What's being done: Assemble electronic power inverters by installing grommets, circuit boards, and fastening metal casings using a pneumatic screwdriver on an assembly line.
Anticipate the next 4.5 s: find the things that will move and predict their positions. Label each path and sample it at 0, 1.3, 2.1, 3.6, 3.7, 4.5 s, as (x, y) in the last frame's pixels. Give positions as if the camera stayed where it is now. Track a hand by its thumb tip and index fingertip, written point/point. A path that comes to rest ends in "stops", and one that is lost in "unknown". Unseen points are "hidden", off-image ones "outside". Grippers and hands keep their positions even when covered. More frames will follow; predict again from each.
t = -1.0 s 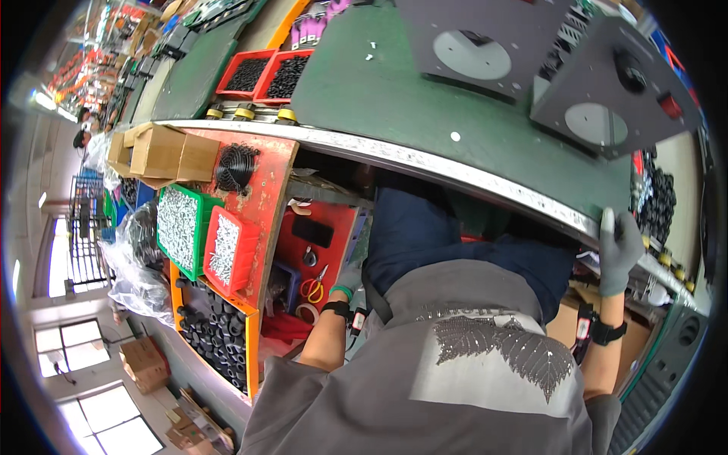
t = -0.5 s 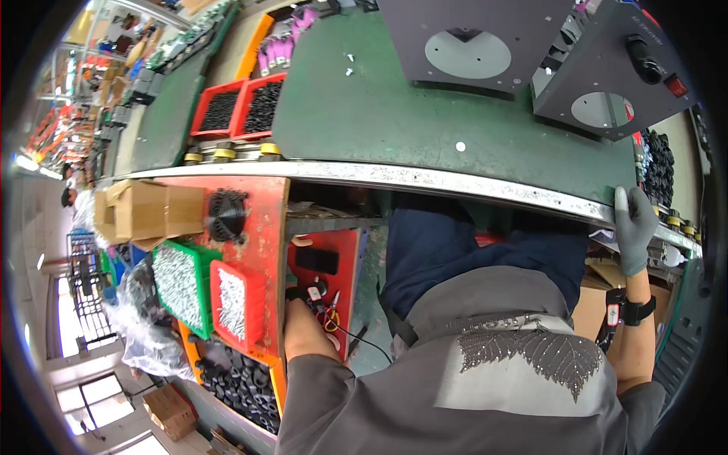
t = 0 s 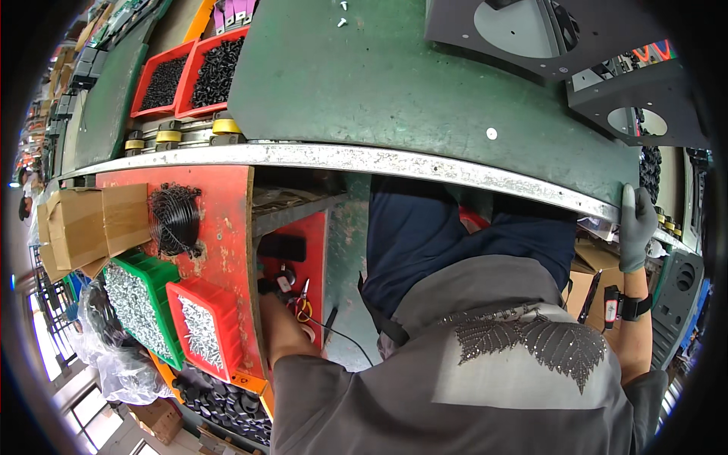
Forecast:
clear plastic bag: hidden hidden hidden (255, 257) (255, 257) (310, 289)
left hand: (255, 245)/(241, 245) (247, 235)/(239, 234) (256, 240)/(248, 244) (246, 301)/(229, 292) (247, 302)/(232, 292) (303, 313)/(301, 299)
right hand: (627, 188)/(629, 204) (631, 188)/(634, 208) (629, 190)/(630, 206) (620, 195)/(621, 191) (620, 195)/(621, 191) (548, 286)/(547, 261)

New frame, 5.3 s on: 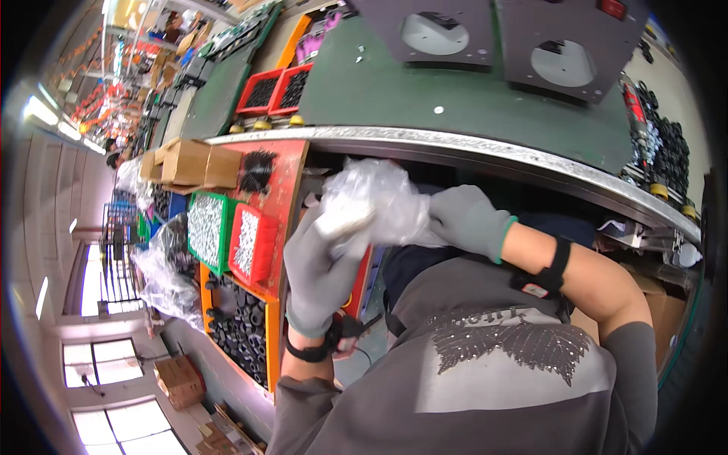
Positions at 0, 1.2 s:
left hand: (353, 236)/(352, 208) (382, 221)/(394, 207)
right hand: (427, 224)/(427, 216) (403, 230)/(401, 219)

